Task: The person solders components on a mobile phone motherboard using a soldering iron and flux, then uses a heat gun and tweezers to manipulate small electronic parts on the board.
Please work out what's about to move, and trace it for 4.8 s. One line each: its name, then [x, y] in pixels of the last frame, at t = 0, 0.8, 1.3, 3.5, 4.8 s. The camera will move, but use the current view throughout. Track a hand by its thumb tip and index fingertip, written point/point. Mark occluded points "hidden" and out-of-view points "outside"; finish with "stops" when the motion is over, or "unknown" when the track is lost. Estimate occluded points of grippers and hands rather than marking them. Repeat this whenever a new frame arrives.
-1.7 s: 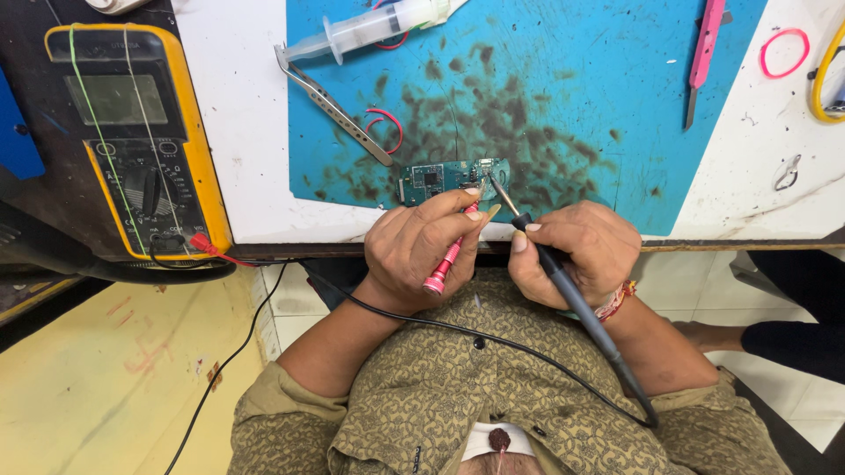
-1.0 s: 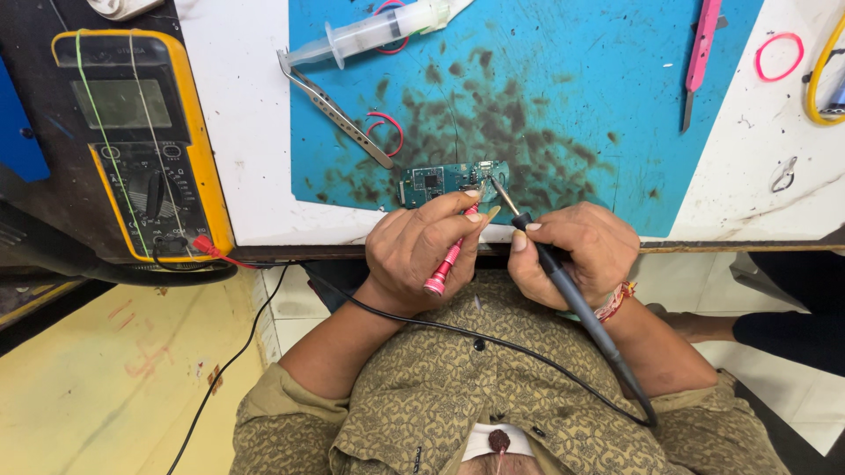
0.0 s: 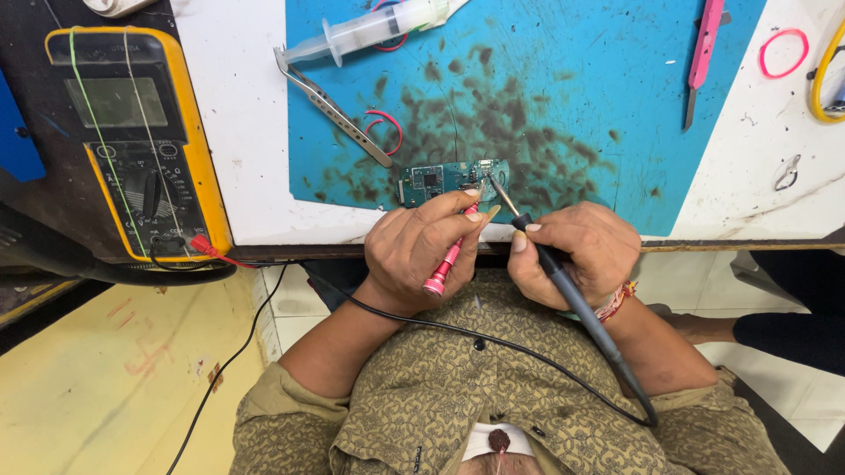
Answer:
grey-handled soldering iron: [554, 273] [555, 274] [606, 255] hidden hidden
red precision screwdriver: [452, 251] [451, 250] [450, 250] [480, 230] [703, 44]
curved metal tweezers: [334, 112] [334, 112] [334, 112] [334, 112] [326, 127]
left hand: [484, 217]/[468, 216] [483, 217]/[468, 214] [481, 220]/[463, 220] [478, 245]/[458, 241] [294, 131]/[302, 118]
right hand: [518, 227]/[539, 227] [518, 228]/[538, 230] [558, 204]/[577, 200] unknown

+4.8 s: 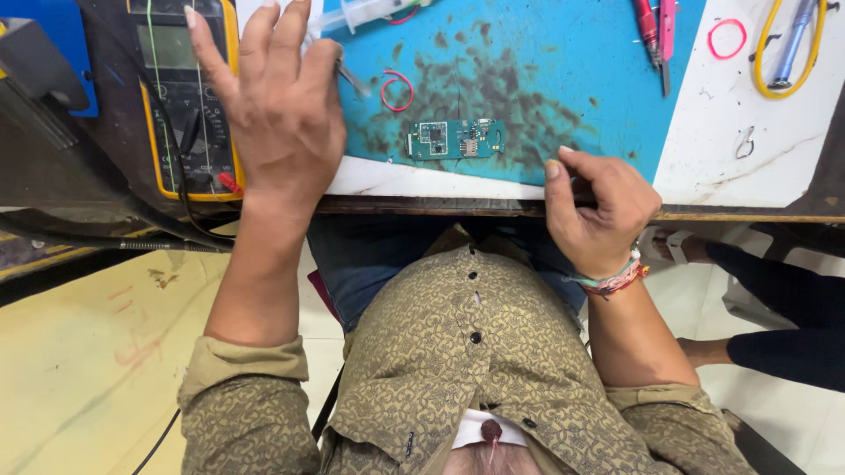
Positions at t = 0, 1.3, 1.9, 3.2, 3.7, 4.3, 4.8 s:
green phone motherboard: [457, 139] [458, 126] [470, 125] stops
curved metal tweezers: [346, 74] [597, 156] [564, 165] [407, 133] [484, 78] [582, 8] [561, 17]
black and yellow heat gun: [33, 112] [33, 112] [61, 122] [452, 125] [67, 129] [229, 135] [421, 6]
clear flux syringe: [372, 9] [372, 9] [372, 9] [372, 9] [391, 5] [475, 11] [489, 0]
curled red wire piece: [396, 91] [407, 98] [420, 113] stops
left hand: [320, 75]/[327, 64] [437, 157]/[423, 103] [105, 146]/[47, 148] [436, 237]/[392, 157] [79, 261]/[47, 182] [207, 82]/[184, 77] [464, 41]/[437, 27]
right hand: [553, 159]/[564, 154] [569, 132]/[577, 122] [549, 148]/[564, 128] [412, 175]/[397, 155] [471, 27]/outside [537, 0]/outside [493, 21]/outside

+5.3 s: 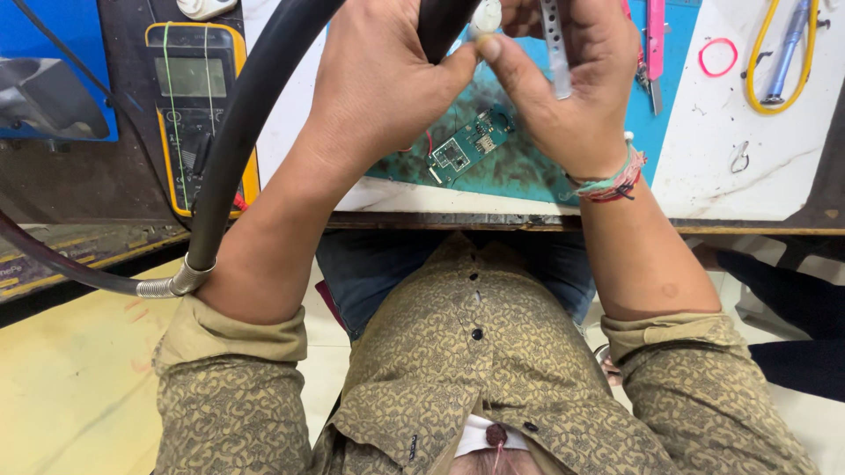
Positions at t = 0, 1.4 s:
curved metal tweezers: [554, 42] outside
left hand: [478, 40]/[451, 37] [479, 41]/[473, 10]
right hand: [492, 33]/[517, 8] [563, 3]/outside

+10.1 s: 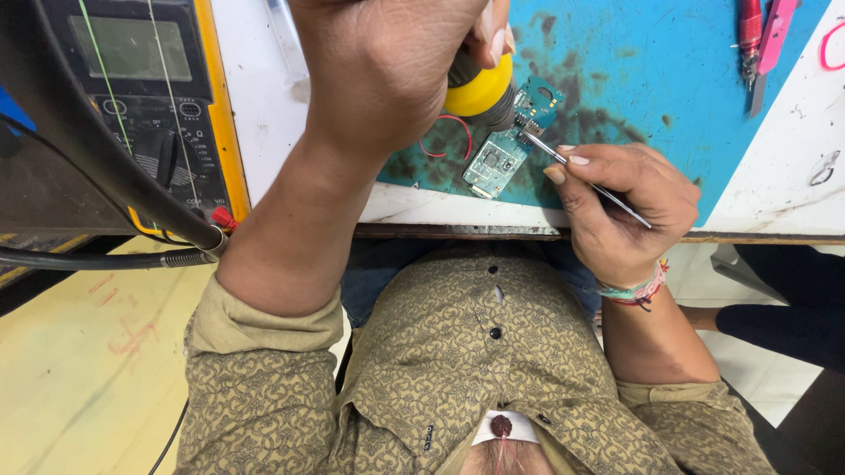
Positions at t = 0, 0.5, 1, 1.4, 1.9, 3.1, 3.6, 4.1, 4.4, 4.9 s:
curved metal tweezers: [588, 179] [587, 179] [586, 179] [586, 178] [584, 178] [590, 201] [583, 197] [628, 189] [585, 195] [577, 186]
black and yellow heat gun: [473, 73] [474, 74] [475, 73] [475, 74] [473, 73] hidden [234, 254] [32, 321] outside outside

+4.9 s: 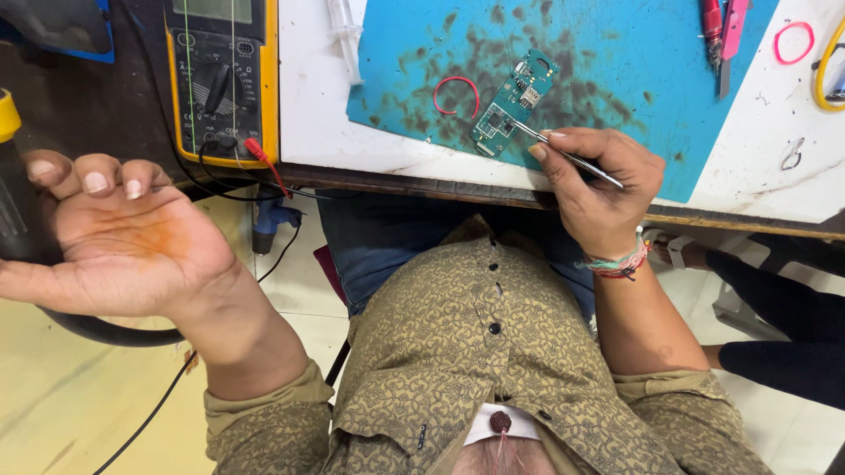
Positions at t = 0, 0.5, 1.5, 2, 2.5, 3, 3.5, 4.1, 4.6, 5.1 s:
curved metal tweezers: [565, 153] [623, 147] [631, 143] [625, 145] [628, 145] [634, 142] [630, 141] [631, 140] [648, 140] [668, 117]
black and yellow heat gun: [13, 178] outside hidden hidden hidden hidden hidden hidden hidden hidden
left hand: outside/[70, 198] outside/[38, 137] [174, 131]/[210, 129] [500, 163]/[479, 129] [508, 159]/[480, 110] [498, 163]/[479, 119] [498, 162]/[477, 122] stops
right hand: [542, 147]/[555, 138] [603, 129]/[616, 133] [605, 124]/[628, 123] [608, 128]/[627, 129] [614, 127]/[630, 131] [617, 123]/[636, 122] [616, 121]/[634, 121] [615, 120]/[632, 120] [624, 127]/[637, 112] [628, 126]/[656, 98]

